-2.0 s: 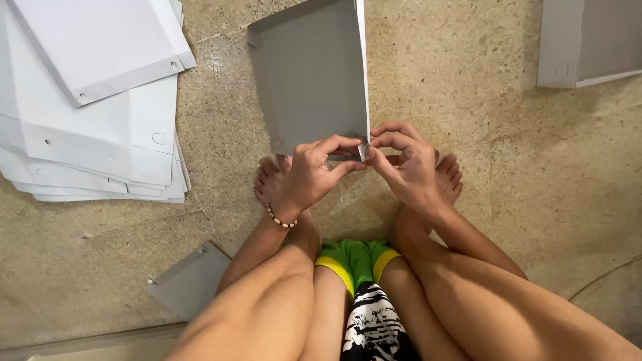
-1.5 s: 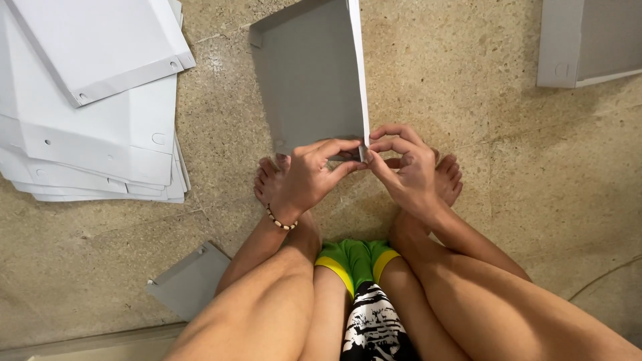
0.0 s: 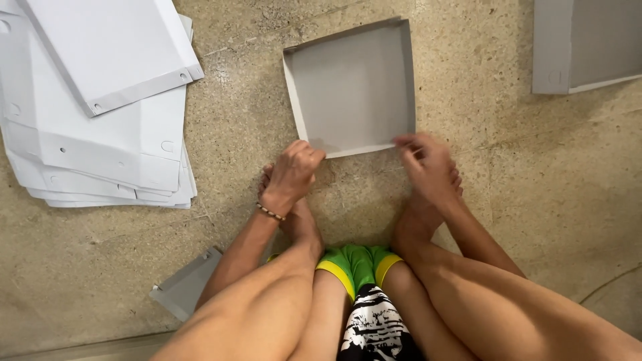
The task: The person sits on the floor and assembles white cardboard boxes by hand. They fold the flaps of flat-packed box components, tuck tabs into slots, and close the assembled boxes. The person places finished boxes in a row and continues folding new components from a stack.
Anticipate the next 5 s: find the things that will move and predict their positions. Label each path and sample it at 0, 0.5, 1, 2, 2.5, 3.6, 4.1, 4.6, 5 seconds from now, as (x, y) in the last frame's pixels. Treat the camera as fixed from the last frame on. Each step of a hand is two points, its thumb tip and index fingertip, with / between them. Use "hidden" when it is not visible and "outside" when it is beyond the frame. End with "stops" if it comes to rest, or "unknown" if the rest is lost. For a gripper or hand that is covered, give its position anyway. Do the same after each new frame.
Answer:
white cardboard box lid: (351, 88) (352, 107) (348, 97) (318, 96) (311, 86) (314, 85) (315, 85) (324, 89) (324, 89)
left hand: (310, 161)/(318, 162) (289, 148)/(291, 153) (274, 99)/(283, 103) (370, 152)/(380, 135) (373, 151)/(370, 132) (372, 154)/(369, 134) (370, 156)/(374, 138) (374, 165)/(376, 142) (374, 157)/(365, 142)
right hand: (401, 149)/(394, 139) (416, 88)/(422, 68) (416, 106)/(419, 104) (382, 140)/(379, 141) (378, 135)/(374, 138) (376, 146)/(378, 142) (375, 148)/(380, 144) (376, 159)/(379, 157) (376, 164)/(378, 164)

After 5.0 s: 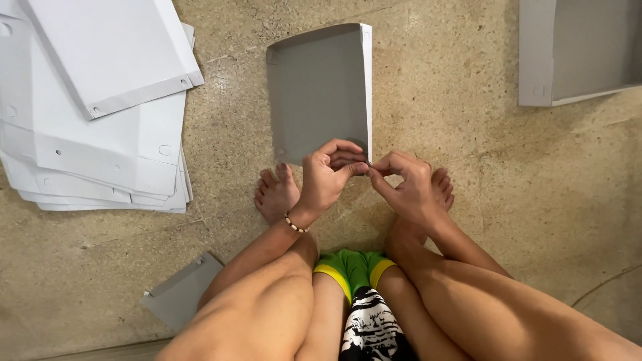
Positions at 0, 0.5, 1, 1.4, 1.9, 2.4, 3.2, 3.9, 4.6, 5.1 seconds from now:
white cardboard box lid: (321, 97) (314, 104) (309, 109) (316, 89) (342, 100) (348, 120) (374, 128) (559, 192) outside (611, 141)
white cardboard box base: (586, 48) (586, 48) (586, 48) (586, 48) (586, 48) (586, 48) (586, 48) (586, 48) (490, 81) (403, 58)
left hand: (369, 163)/(360, 149) (369, 158)/(367, 151) (353, 167)/(356, 155) (350, 165)/(350, 161) (340, 173)/(351, 165) (315, 193)/(324, 191) (319, 178)/(324, 177) (492, 17)/(540, 10) (416, 108)/(412, 108) (345, 113)/(342, 125)
right hand: (371, 170)/(373, 170) (376, 182)/(366, 159) (376, 184)/(366, 164) (378, 157)/(356, 134) (367, 158)/(366, 144) (398, 63)/(404, 43) (446, 83)/(451, 78) (559, 255)/(567, 242) (624, 262)/(638, 236) (595, 230)/(619, 199)

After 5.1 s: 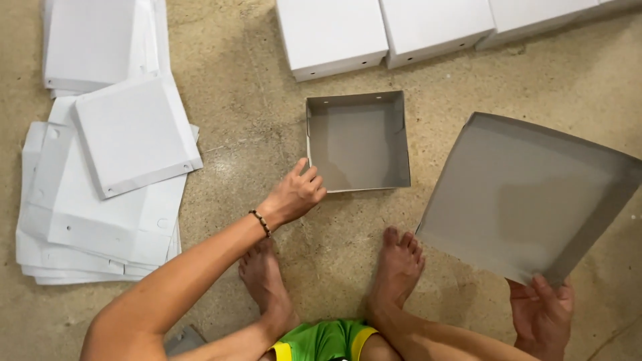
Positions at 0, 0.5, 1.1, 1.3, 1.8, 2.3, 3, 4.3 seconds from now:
white cardboard box lid: (527, 198) (531, 147) (379, 157) (384, 161) (356, 139) (353, 141) (354, 138) (353, 153)
white cardboard box base: (357, 141) (308, 131) (308, 131) (308, 131) (308, 131) (308, 131) (341, 193) (347, 207)
left hand: (313, 185)/(311, 194) (360, 123)/(398, 107) (351, 176)/(336, 135) (353, 177)/(340, 133) (320, 158)/(296, 133) (319, 151)/(296, 135) (311, 176)/(297, 169) (340, 122)/(310, 88)
right hand: (536, 277)/(549, 247) (529, 241)/(561, 247) (434, 237)/(462, 190) (428, 216)/(443, 187) (398, 186)/(409, 160) (394, 180)/(405, 157) (398, 185)/(401, 181) (393, 137)/(412, 112)

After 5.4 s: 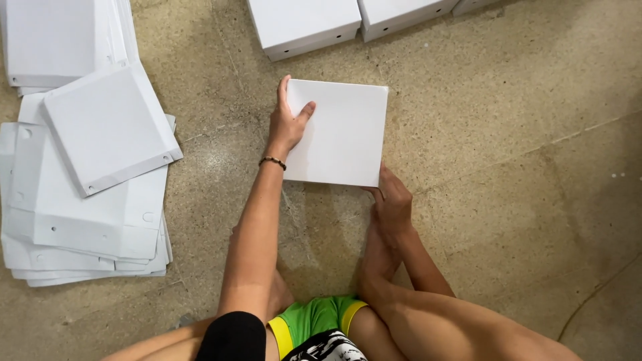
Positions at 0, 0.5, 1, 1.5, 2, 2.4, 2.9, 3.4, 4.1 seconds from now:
white cardboard box lid: (335, 132) (347, 138) (392, 119) (453, 115) (455, 108) outside outside outside outside
white cardboard box base: hidden hidden hidden (398, 108) (398, 123) outside outside outside outside
left hand: (315, 99)/(288, 72) (323, 121)/(291, 103) (347, 109)/(325, 101) (418, 164)/(382, 143) (432, 169)/(395, 135) (389, 157)/(379, 135) (386, 146)/(379, 128) stops
right hand: (361, 185)/(379, 161) (393, 174)/(399, 152) (465, 137)/(479, 118) (468, 175)/(478, 163) (457, 175)/(461, 161) (640, 25)/(632, 16) outside outside (576, 36)/(599, 32)

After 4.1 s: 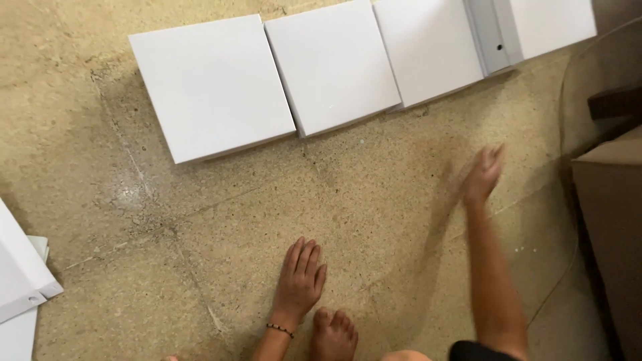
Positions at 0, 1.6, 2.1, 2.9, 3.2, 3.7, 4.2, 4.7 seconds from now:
small flat white lid blank: (15, 269) (15, 269) outside (95, 175) (76, 171) outside outside outside
large flat white box blank: (15, 341) (15, 341) (15, 341) (15, 341) (15, 341) outside (25, 359) (58, 335)
left hand: (326, 267)/(319, 247) outside outside outside outside outside outside outside
right hand: (487, 155)/(503, 149) (244, 307)/(245, 274) (27, 274)/(65, 249) (144, 189)/(159, 185) (110, 179)/(115, 174) outside/(14, 204) (142, 332)/(135, 328) (185, 312)/(186, 304)

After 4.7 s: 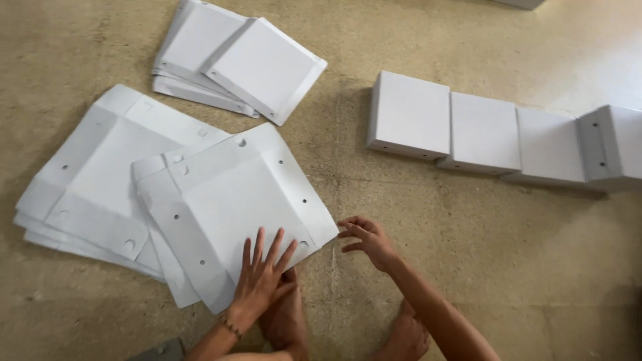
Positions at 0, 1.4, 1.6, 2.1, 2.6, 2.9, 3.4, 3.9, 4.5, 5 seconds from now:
large flat white box blank: (241, 211) (109, 145) (141, 131) (392, 269) (404, 241) (405, 242) (405, 244) (402, 240) (402, 244) (403, 247)
large flat white box blank: (155, 191) (155, 191) (214, 218) (195, 207) (201, 203) stops
left hand: (299, 285)/(295, 241) (181, 245)/(157, 240) (236, 240)/(215, 220) (213, 226)/(187, 208) (361, 259)/(356, 226) (361, 268)/(356, 232) (354, 268)/(352, 230) (354, 267)/(352, 230) (356, 265)/(354, 231) (352, 260)/(354, 232)
right hand: (347, 225)/(341, 224) (160, 156)/(171, 138) (278, 141)/(284, 108) (483, 304)/(494, 282) (450, 273)/(467, 263) (403, 276)/(417, 255) (353, 242)/(366, 214) (403, 213)/(425, 194) (431, 247)/(449, 233) (368, 238)/(382, 215)

